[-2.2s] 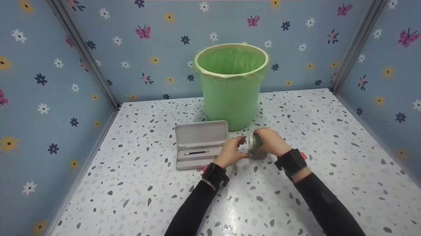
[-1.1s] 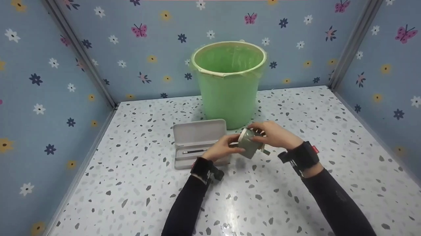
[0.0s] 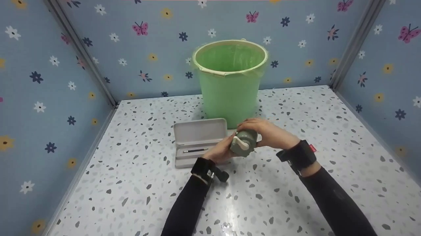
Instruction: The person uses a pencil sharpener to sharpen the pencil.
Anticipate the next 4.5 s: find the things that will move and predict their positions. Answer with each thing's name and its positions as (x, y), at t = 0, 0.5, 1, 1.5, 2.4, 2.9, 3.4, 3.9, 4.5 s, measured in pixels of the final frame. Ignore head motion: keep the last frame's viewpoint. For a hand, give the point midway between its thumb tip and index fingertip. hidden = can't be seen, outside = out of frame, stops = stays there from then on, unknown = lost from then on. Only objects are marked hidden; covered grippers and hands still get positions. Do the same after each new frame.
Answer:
green hand-crank pencil sharpener: (244, 142) (246, 139) (246, 135) (245, 134) (241, 132) (232, 128) (235, 130) stops
clear plastic shavings drawer: hidden hidden hidden hidden hidden (260, 122) (259, 61) (252, 54) (240, 56)
left hand: (237, 131) (232, 127) (240, 135) (239, 136) (234, 134) (227, 130) (229, 132) stops
right hand: (241, 137) (242, 135) (242, 131) (241, 131) (246, 135) (260, 120) (260, 62) (249, 50) (237, 55)

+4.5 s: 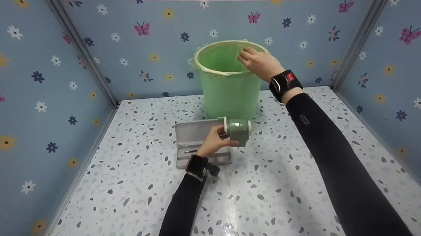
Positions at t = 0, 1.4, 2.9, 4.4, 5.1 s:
green hand-crank pencil sharpener: (239, 130) (238, 131) (234, 128) (243, 132) (247, 134)
clear plastic shavings drawer: (242, 56) (262, 43) (254, 133) hidden hidden
right hand: (240, 55) (262, 43) (255, 131) (244, 136) (244, 130)

